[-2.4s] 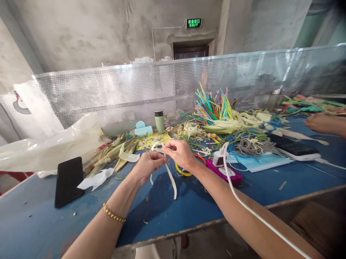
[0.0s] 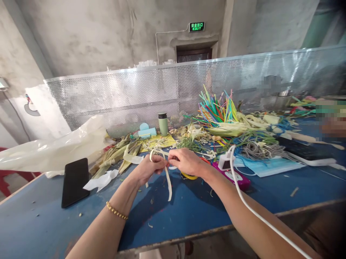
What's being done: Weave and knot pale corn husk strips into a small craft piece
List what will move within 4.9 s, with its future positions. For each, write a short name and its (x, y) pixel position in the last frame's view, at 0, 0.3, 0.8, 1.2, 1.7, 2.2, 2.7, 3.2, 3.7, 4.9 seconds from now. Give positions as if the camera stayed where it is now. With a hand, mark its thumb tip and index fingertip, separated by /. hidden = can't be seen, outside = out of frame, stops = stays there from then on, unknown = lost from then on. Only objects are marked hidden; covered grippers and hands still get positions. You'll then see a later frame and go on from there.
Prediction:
pale knotted corn husk strips: (165, 160) (161, 155) (159, 153) (164, 155) (166, 158) (166, 158) (163, 160) (159, 157) (162, 153) (165, 154)
left hand: (170, 163)/(167, 170) (164, 158)/(164, 162) (160, 153)/(161, 155) (169, 160)/(165, 163) (171, 159)/(170, 162) (174, 162)/(170, 165) (169, 163)/(168, 166) (163, 151)/(158, 151) (166, 153)/(166, 152) (167, 154)/(166, 151)
right hand: (172, 161)/(172, 164) (176, 158)/(175, 161) (184, 142)/(182, 145) (174, 145)/(173, 147) (168, 154)/(169, 156) (169, 156)/(168, 159) (165, 154)/(166, 157) (162, 157)/(163, 161) (166, 156)/(167, 162) (169, 153)/(167, 155)

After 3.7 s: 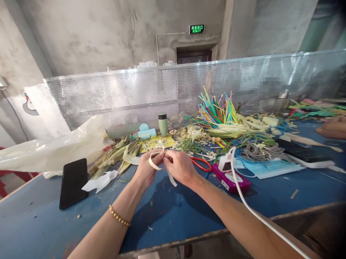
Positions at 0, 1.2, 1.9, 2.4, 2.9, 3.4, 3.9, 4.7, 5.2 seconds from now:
pale knotted corn husk strips: (162, 154) (165, 154) (163, 152) (164, 155) (165, 158) (168, 157) (167, 155) (169, 163) (171, 163)
left hand: (166, 154)/(167, 153) (167, 154)/(166, 152) (165, 153)/(166, 154) (168, 152)/(169, 158) (171, 157)/(169, 160) (171, 157)/(171, 160) (169, 158)/(168, 159) (174, 163)/(172, 166) (175, 165)/(173, 166)
right hand: (166, 157)/(167, 163) (170, 153)/(167, 156) (167, 152)/(167, 155) (169, 149)/(170, 154) (170, 151)/(172, 156) (168, 149)/(173, 155) (180, 146)/(177, 144) (168, 153)/(169, 157) (171, 154)/(169, 156)

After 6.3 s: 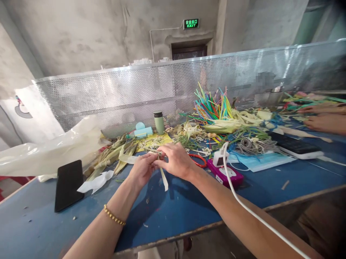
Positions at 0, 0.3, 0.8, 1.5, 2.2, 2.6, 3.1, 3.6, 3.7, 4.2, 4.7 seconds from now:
left hand: (160, 155)/(160, 156) (165, 158)/(165, 159) (163, 156)/(162, 158) (165, 158)/(163, 160) (163, 161)/(162, 164) (163, 159)/(162, 161) (161, 153)/(160, 154) (164, 156)/(164, 157) stops
right hand: (158, 157)/(160, 154) (165, 156)/(161, 156) (165, 155)/(157, 151) (162, 154)/(159, 156) (164, 159)/(158, 158) (162, 158)/(161, 157) (164, 150)/(163, 150) (162, 153)/(163, 154) (162, 153)/(163, 154) (165, 155)/(163, 153) (162, 148)/(165, 152)

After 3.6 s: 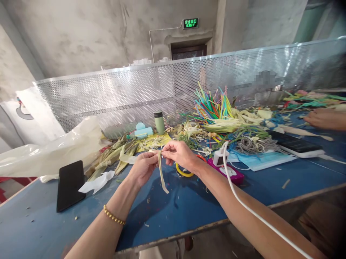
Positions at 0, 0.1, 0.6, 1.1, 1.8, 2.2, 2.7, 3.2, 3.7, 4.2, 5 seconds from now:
pale knotted corn husk strips: (159, 154) (159, 154) (159, 154) (161, 154) (161, 153) (165, 156) (164, 159) (166, 160) (165, 161) (156, 155) (161, 151)
left hand: (164, 156)/(164, 157) (164, 156)/(163, 156) (163, 156)/(164, 155) (166, 155)/(165, 155) (163, 152)/(165, 156) (167, 158)/(164, 160) (168, 158)/(167, 160) (169, 160)/(167, 163) (169, 162)/(166, 167) (158, 152)/(157, 155) (161, 153)/(161, 155)
right hand: (162, 153)/(163, 154) (162, 153)/(164, 154) (165, 155)/(163, 153) (162, 148)/(165, 152) (162, 147)/(166, 151) (164, 147)/(166, 150) (163, 152)/(164, 153) (163, 151)/(164, 153) (164, 151)/(166, 152) (163, 156)/(160, 156) (162, 152)/(162, 152)

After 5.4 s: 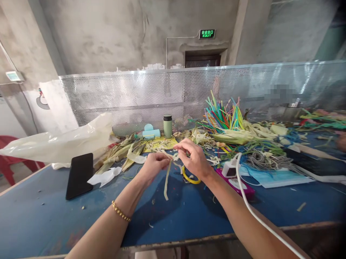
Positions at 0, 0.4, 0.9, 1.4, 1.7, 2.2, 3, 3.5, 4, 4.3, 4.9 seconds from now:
left hand: (171, 159)/(170, 161) (176, 169)/(176, 174) (176, 169)/(176, 172) (178, 167)/(177, 168) (177, 168)/(177, 171) (176, 169)/(175, 172) (171, 163)/(174, 163) (170, 161)/(171, 160) (169, 160)/(171, 159) (169, 160)/(170, 159) (168, 155)/(170, 156)
right hand: (178, 156)/(170, 157) (171, 156)/(172, 159) (171, 154)/(173, 155) (176, 150)/(178, 155) (177, 154)/(175, 155) (175, 153)/(174, 155) (175, 153)/(172, 156) (174, 156)/(169, 157) stops

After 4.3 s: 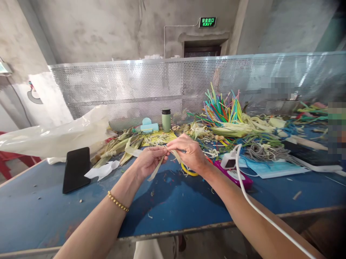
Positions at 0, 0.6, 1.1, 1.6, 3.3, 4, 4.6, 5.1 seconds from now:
pale knotted corn husk strips: (167, 152) (166, 151) (165, 151) (163, 147) (170, 147) (169, 148) (169, 153) (171, 160)
left hand: (167, 152)/(169, 152) (167, 147)/(168, 149) (167, 147)/(166, 148) (165, 145)/(163, 146) (168, 148)/(167, 149) (170, 149)/(167, 151) (173, 155)/(171, 157) (173, 163)/(175, 162)
right hand: (171, 148)/(166, 151) (171, 148)/(165, 151) (175, 147)/(165, 151) (179, 144)/(170, 145) (169, 147)/(169, 147) (169, 146)/(170, 151) (174, 144)/(168, 143) (174, 155)/(168, 155)

